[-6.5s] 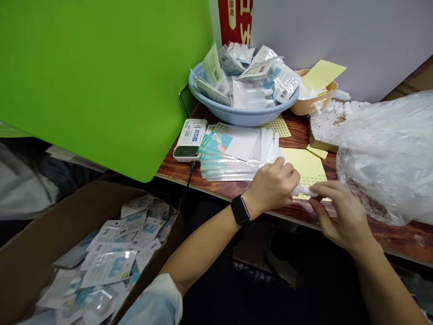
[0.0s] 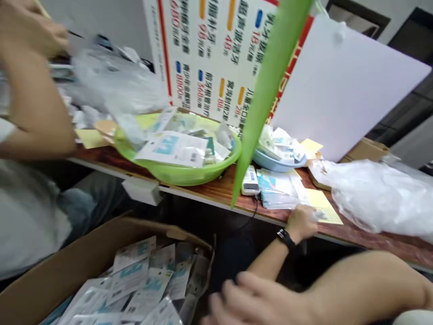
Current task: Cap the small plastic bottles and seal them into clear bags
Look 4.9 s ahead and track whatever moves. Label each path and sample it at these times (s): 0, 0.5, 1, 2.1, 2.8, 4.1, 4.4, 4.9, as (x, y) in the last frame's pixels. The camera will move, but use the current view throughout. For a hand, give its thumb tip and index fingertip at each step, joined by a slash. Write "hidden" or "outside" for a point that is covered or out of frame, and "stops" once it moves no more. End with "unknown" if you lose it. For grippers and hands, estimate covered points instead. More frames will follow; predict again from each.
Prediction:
small white plastic bottles: (315, 215) (319, 195) (322, 191) (331, 198) (335, 195) (332, 193) (329, 184) (335, 183)
left hand: (316, 197)/(317, 202) (320, 191)/(323, 194) (320, 185)/(322, 188) (328, 189)/(330, 195) (325, 186)/(332, 193) (326, 185)/(336, 189) (339, 183)/(333, 182) (342, 179)/(318, 173)
right hand: (211, 322)/(205, 302) (340, 213)/(333, 209) (333, 205)/(328, 204) (334, 206)/(329, 207) (341, 196)/(339, 199) (338, 206)/(336, 193) (343, 194)/(337, 186) (348, 185)/(337, 188)

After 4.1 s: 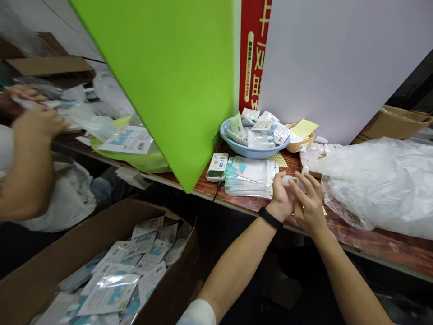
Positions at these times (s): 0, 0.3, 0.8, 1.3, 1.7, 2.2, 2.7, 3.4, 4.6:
small white plastic bottles: (290, 181) (284, 171) (299, 169) (295, 178) (281, 186) hidden hidden hidden hidden
clear bag with printed card: (249, 171) (249, 171) (249, 171) (251, 172) (256, 176) (269, 173) (279, 172) (285, 180) (281, 219)
left hand: (285, 172)/(297, 177) (295, 169)/(290, 168) (300, 164)/(285, 158) (259, 183)/(259, 187) (270, 179)/(271, 171) (294, 188)/(288, 172) (298, 204)/(302, 178) (288, 190)/(299, 177) (294, 195)/(291, 200)
right hand: (297, 196)/(289, 181) (304, 183)/(304, 173) (308, 171)/(305, 175) (297, 176)/(295, 181) (281, 181)/(282, 186) (294, 179)/(290, 182) (297, 178)/(297, 181) (301, 201)/(287, 194) (293, 217)/(308, 230)

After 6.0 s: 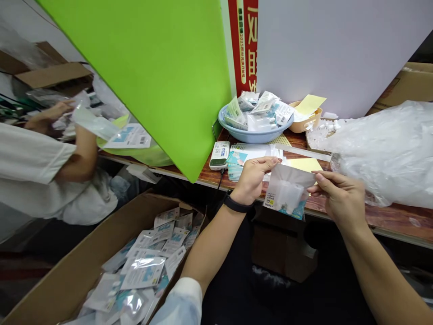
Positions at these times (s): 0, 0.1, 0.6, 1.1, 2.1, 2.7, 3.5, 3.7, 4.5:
clear bag with printed card: (288, 190) (290, 189) (308, 179) (308, 196) (309, 183) (294, 196) (290, 220) (290, 219) (299, 213)
left hand: (283, 158)/(280, 161) (285, 158)/(281, 161) (293, 178)/(290, 188) (292, 197)/(289, 189) (298, 177)/(300, 177) (297, 184)/(292, 190) (300, 217)/(292, 217) (303, 213)/(292, 214) (309, 201)/(301, 204)
right hand: (314, 175)/(313, 172) (317, 175)/(316, 174) (325, 184)/(324, 189) (318, 211)/(317, 208) (306, 200)/(303, 201) (325, 203)/(321, 195) (294, 208)/(300, 214) (294, 203)/(300, 211) (295, 202)/(300, 207)

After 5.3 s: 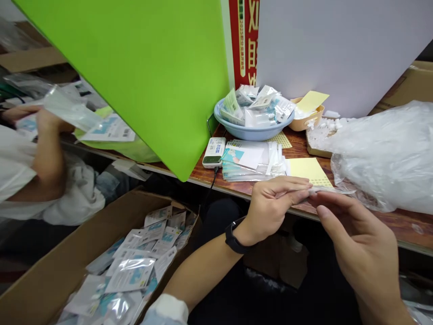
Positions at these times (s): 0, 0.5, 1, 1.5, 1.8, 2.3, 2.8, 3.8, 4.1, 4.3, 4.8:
clear bag with printed card: (315, 191) (337, 186) (347, 187) (342, 187) (337, 186) (322, 191) (316, 195) (312, 192) (311, 192) (310, 189) (307, 215)
left hand: (313, 192)/(316, 191) (336, 198)/(334, 190) (343, 201)/(344, 194) (341, 203)/(344, 198) (339, 196)/(340, 193) (316, 175)/(315, 179) (326, 183)/(325, 186) (323, 177)/(323, 183) (321, 176)/(320, 181) (316, 175)/(316, 182) (312, 197)/(306, 200)
right hand: (317, 207)/(315, 194) (326, 202)/(322, 194) (333, 204)/(339, 198) (330, 205)/(334, 207) (330, 197)/(334, 207) (322, 203)/(335, 195) (322, 191)/(323, 196) (321, 182)/(320, 189) (320, 182)/(319, 188) (319, 181)/(327, 179) (303, 200)/(312, 205)

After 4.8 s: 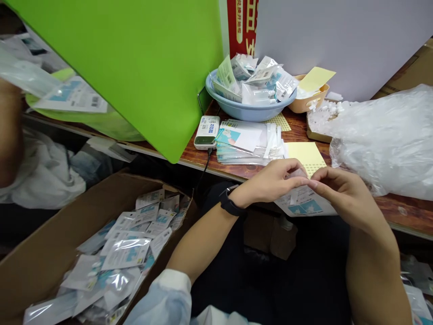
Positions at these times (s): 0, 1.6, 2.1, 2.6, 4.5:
clear bag with printed card: (306, 200) hidden (293, 169) (301, 171) (311, 179)
white adhesive backing strip: hidden hidden (286, 179) (286, 179) (341, 174)

